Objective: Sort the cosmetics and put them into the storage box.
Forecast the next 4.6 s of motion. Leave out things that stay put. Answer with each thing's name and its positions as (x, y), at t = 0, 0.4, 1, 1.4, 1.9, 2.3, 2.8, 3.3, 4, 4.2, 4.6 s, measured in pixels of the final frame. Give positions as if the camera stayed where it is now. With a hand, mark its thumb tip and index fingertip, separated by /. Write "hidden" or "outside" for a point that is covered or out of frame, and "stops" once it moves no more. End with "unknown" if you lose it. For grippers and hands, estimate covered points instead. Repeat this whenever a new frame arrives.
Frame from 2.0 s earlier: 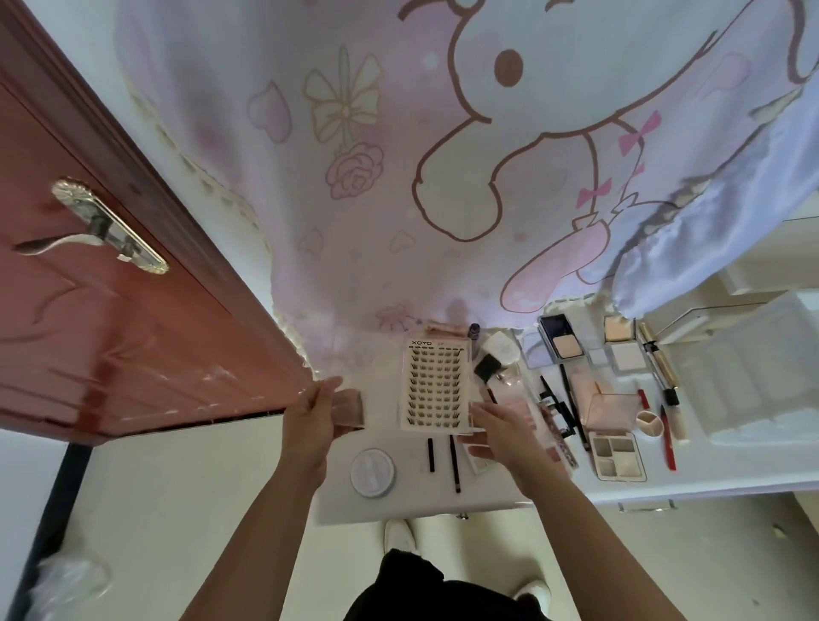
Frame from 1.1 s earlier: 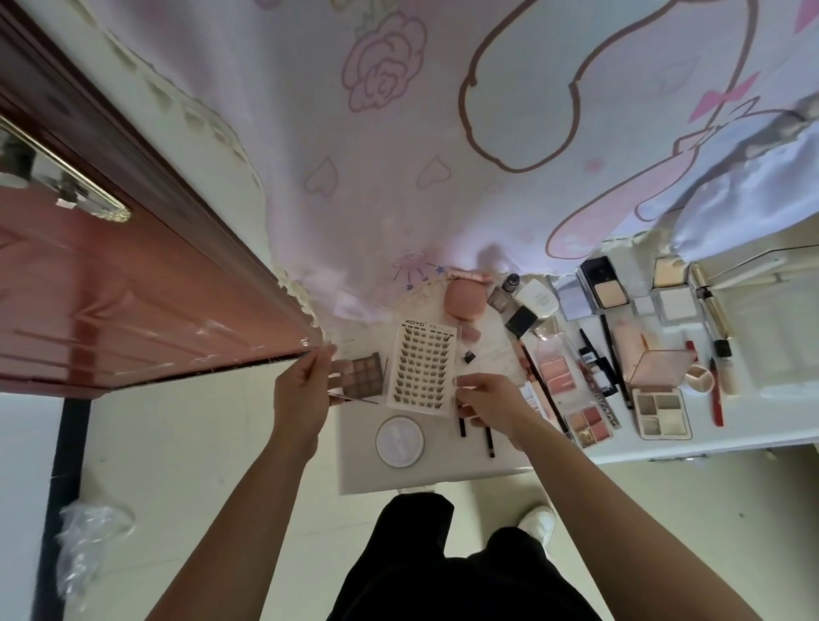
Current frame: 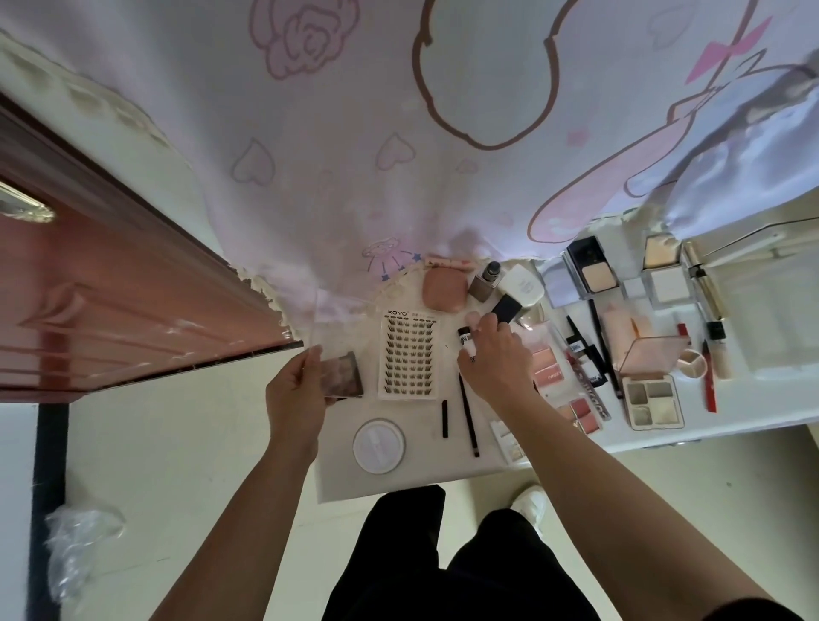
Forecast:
small pink lip gloss bottle: (472, 320) (469, 317) (472, 321) (472, 321) (486, 321) (557, 392) outside outside outside outside outside
left hand: (318, 351)/(326, 347) (330, 372)/(331, 364) (316, 358)/(318, 356) (320, 354)/(316, 342) (328, 349)/(318, 334) (488, 327)/(499, 315) (642, 376)/(622, 382) (665, 347)/(761, 512) (594, 329)/(633, 424) (593, 336)/(588, 400) (605, 350)/(601, 435)
right hand: (462, 348)/(483, 331) (458, 344)/(477, 327) (460, 341)/(486, 337) (464, 340)/(484, 336) (475, 325)/(478, 335) (537, 349)/(496, 377) (660, 401)/(619, 426) (657, 433)/(638, 370) (663, 399)/(601, 390) (646, 434)/(601, 361) (620, 460)/(626, 395)

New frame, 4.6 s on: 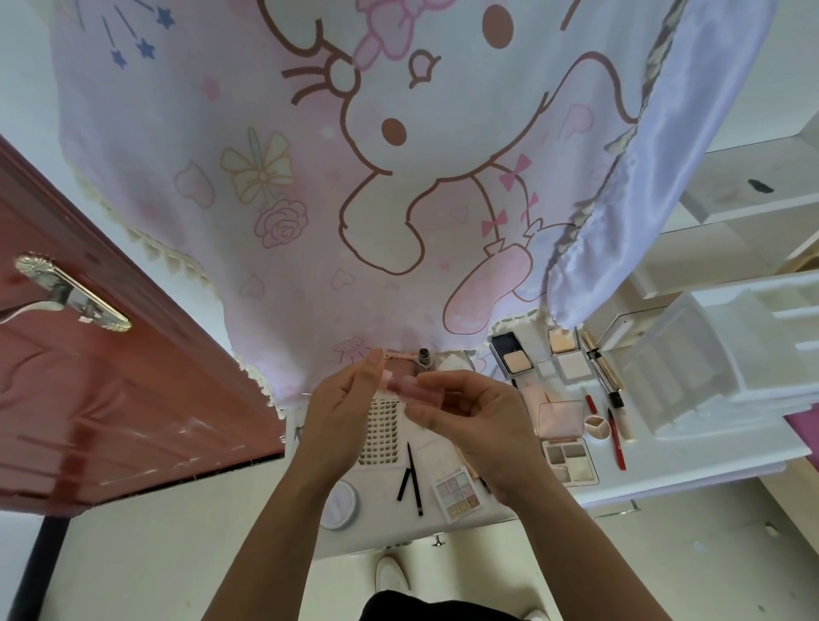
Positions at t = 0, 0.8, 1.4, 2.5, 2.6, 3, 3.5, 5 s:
small pink lip gloss bottle: (411, 388) (407, 394) (378, 394) (346, 403) (341, 392) (345, 387) (338, 384) (340, 380)
white tube with black ends: (423, 417) (423, 417) (423, 417) (423, 417) (423, 417) (423, 417) (424, 420) (402, 427)
left hand: (381, 348)/(392, 396) (370, 351)/(374, 394) (348, 362)/(366, 397) (357, 415)/(353, 414) (351, 398)/(343, 398) (347, 400)/(341, 387) (344, 395)/(345, 385) (377, 397)/(377, 418)
right hand: (410, 415)/(418, 384) (409, 414)/(415, 383) (386, 416)/(392, 392) (366, 447)/(382, 415) (376, 446)/(386, 416) (421, 420)/(428, 403) (419, 416)/(423, 405) (410, 407)/(398, 424)

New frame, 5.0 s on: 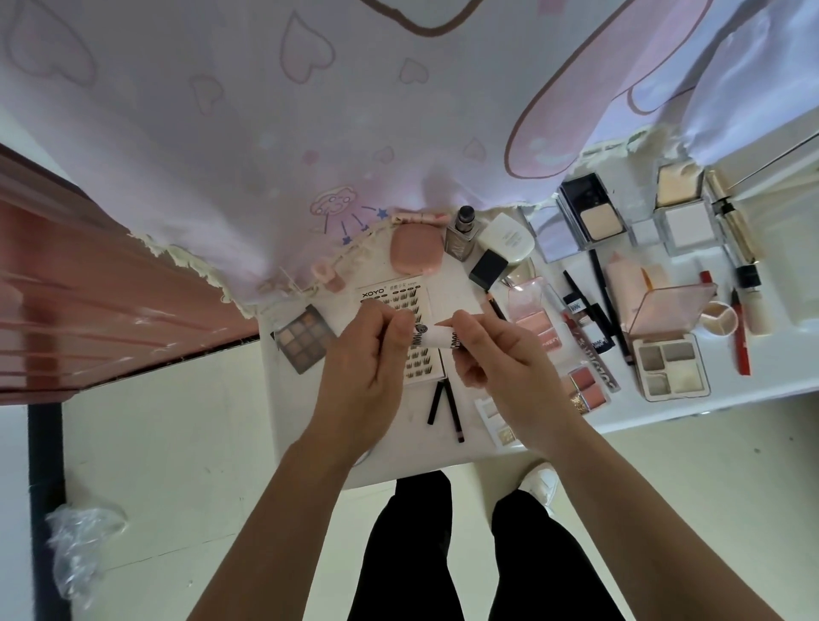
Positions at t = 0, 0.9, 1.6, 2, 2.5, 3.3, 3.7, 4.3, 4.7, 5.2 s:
white tube with black ends: (435, 337) (413, 332) (408, 329) (437, 324) (420, 320) (354, 270) (371, 251) (358, 208) (371, 224) (372, 215)
left hand: (404, 306)/(404, 341) (379, 294)/(387, 354) (372, 285)/(380, 347) (366, 285)/(368, 348) (378, 295)/(394, 326) (373, 271)/(360, 267) (387, 254)/(383, 249) (374, 218)/(367, 209) (377, 248)/(361, 233) (380, 233)/(375, 218)
right hand: (463, 318)/(437, 342) (435, 321)/(421, 330) (439, 332)/(428, 321) (451, 340)/(448, 316) (446, 338)/(443, 309) (455, 348)/(455, 312) stops

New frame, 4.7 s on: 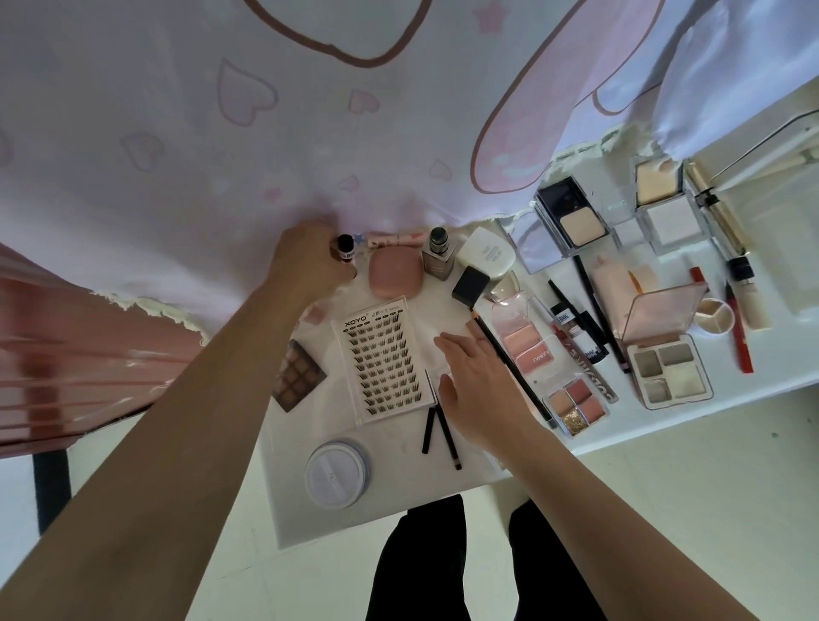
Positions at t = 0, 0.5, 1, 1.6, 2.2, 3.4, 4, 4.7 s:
white tube with black ends: (346, 251) (340, 246) (321, 383) (327, 374) (283, 370) (266, 505) (284, 478) (284, 478)
left hand: (355, 275)/(337, 262) (351, 264)/(345, 249) (335, 387)/(329, 377) (339, 373)/(324, 372) (303, 370)/(294, 374) (288, 492)/(284, 497) (252, 484)/(277, 507) (430, 277)/(371, 244)
right hand: (445, 374)/(438, 334) (443, 372)/(439, 333) (413, 368)/(431, 339) (416, 377)/(430, 353) (420, 351)/(428, 336) (405, 374)/(426, 335) (405, 375)/(427, 336) (462, 348)/(448, 339)

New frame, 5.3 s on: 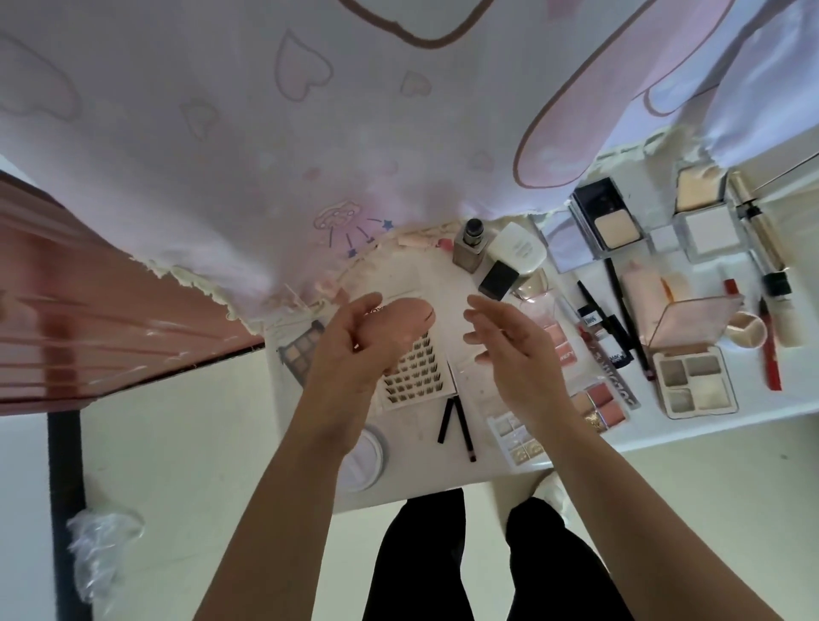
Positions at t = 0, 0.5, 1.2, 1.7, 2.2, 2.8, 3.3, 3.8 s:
pink cushion compact: (397, 323) (396, 372) (427, 408) (430, 398) (434, 400) (423, 391) (421, 376) (432, 377)
left hand: (413, 338)/(391, 301) (376, 357)/(405, 357) (388, 364)/(438, 372) (391, 361)/(438, 369) (403, 363)/(443, 365) (391, 347)/(451, 374) (388, 337)/(467, 383) (406, 345)/(424, 357)
right hand: (477, 317)/(468, 298) (432, 395)/(421, 362) (447, 419)/(435, 352) (433, 434)/(434, 359) (442, 442)/(442, 378) (442, 442)/(424, 362) (448, 399)/(428, 359) (451, 396)/(432, 361)

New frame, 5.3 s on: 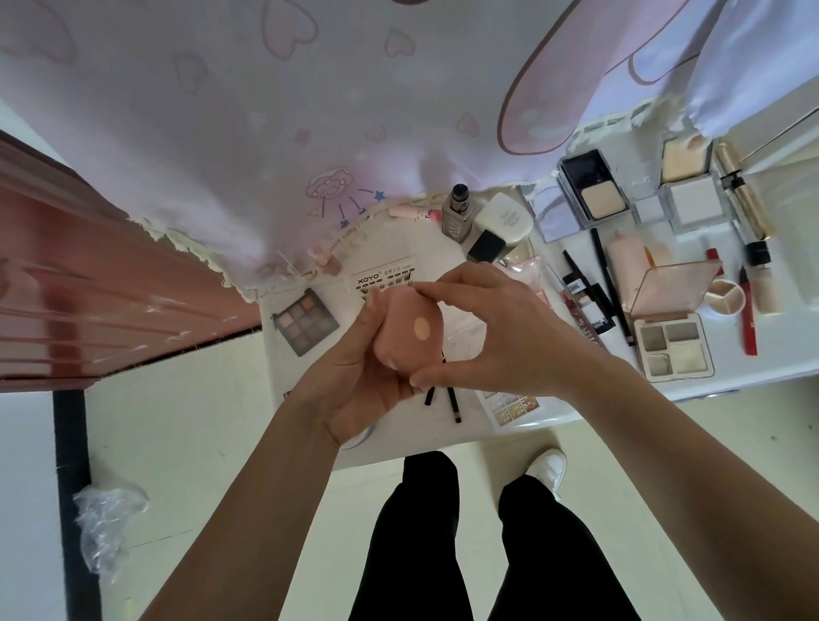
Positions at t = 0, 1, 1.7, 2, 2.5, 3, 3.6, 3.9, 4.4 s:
pink cushion compact: (408, 330) (418, 301) (441, 323) (451, 299) (447, 273) (440, 270) stops
slim pink lip tube: (415, 214) (415, 214) (415, 214) (415, 214) (415, 214) (415, 214) (415, 214) (428, 211) (397, 172)
left hand: (386, 293)/(432, 299) (366, 282)/(430, 308) (409, 320)/(409, 312) (421, 280)/(420, 274) (420, 253)/(425, 247) (417, 252)/(411, 227) (373, 230)/(387, 202) (409, 220)/(417, 201) (387, 178)/(388, 183)
right hand: (416, 380)/(414, 286) (481, 258)/(461, 273) (451, 365)/(473, 311) (443, 340)/(477, 299) (439, 303)/(471, 278) (437, 307)/(474, 283) (473, 292)/(488, 261) (484, 218)/(492, 188) (463, 207)/(484, 169)

